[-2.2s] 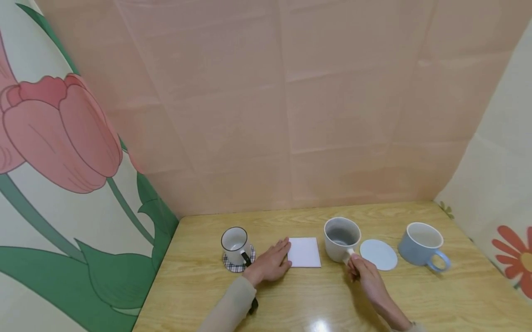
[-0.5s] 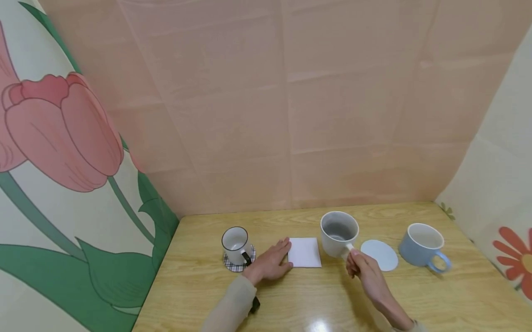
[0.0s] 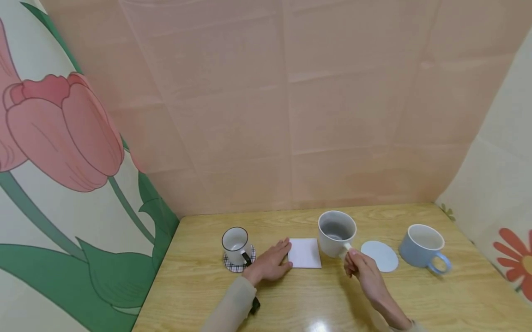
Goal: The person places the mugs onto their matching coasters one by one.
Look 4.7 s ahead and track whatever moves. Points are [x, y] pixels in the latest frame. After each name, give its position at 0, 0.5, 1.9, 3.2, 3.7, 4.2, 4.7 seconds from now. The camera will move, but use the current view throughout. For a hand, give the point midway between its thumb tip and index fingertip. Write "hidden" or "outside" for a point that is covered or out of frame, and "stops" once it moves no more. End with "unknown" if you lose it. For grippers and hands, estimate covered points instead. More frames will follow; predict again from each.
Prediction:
large white mug: [337, 233] [335, 232] [325, 230] [316, 229] [314, 230] stops
right hand: [362, 258] [360, 256] [353, 255] [345, 252] [342, 254] [340, 254] [338, 255]

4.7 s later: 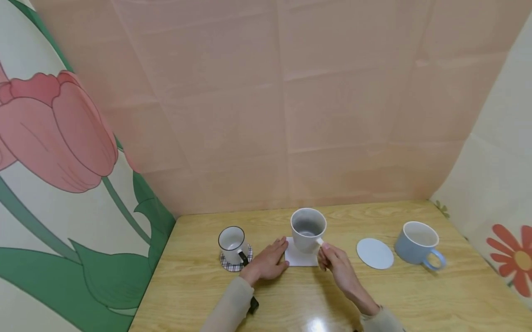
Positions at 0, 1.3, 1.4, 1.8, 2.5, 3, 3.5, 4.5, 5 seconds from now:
large white mug: [308, 231] [303, 235] [303, 236] stops
right hand: [335, 253] [329, 257] [328, 257] stops

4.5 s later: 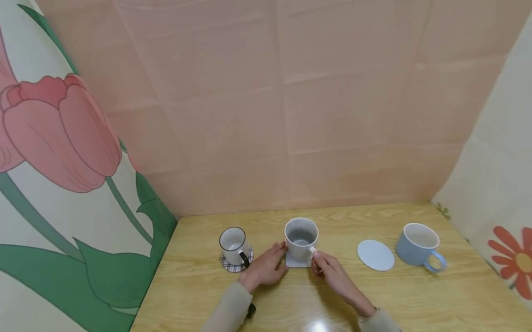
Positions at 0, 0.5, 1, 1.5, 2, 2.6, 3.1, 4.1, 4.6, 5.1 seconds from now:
left hand: [298, 257] [297, 260] [296, 258] [296, 253] [296, 245] [298, 239] [305, 237] [325, 234] [338, 236] [347, 240]
right hand: [324, 260] [325, 260] [334, 258] [344, 257] [353, 254] [365, 250] [376, 248] [400, 244] [421, 244] [434, 245]

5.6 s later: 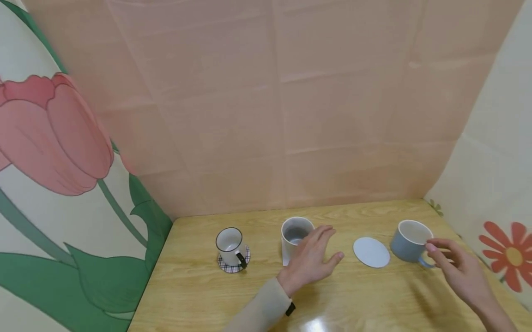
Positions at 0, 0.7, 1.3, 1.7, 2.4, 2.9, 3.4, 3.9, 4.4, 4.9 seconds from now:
left hand: [350, 241] [360, 244] [367, 246] [371, 247] [372, 244] [375, 244] [375, 247] [373, 250] stops
right hand: [439, 246] [448, 249] [451, 252] [452, 252] [445, 255] [444, 255] [439, 256] stops

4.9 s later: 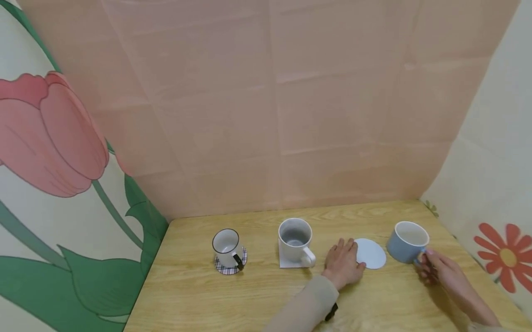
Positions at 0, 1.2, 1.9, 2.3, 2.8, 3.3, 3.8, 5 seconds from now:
light blue mug: [408, 243] [409, 244] [413, 243] [410, 242] [406, 239] [403, 238] [400, 235] [388, 235]
right hand: [435, 259] [439, 263] [443, 261] [443, 260] [439, 260] [434, 258] [428, 257] [416, 258]

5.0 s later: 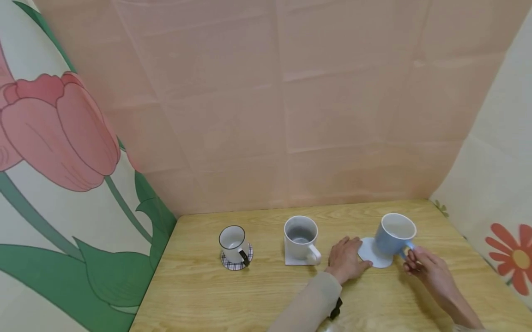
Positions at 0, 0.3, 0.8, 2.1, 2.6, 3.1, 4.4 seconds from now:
light blue mug: [395, 234] [392, 235] [391, 236] [385, 238] [383, 239] stops
right hand: [423, 257] [420, 257] [418, 258] [412, 259] [410, 261] [409, 261] [406, 261]

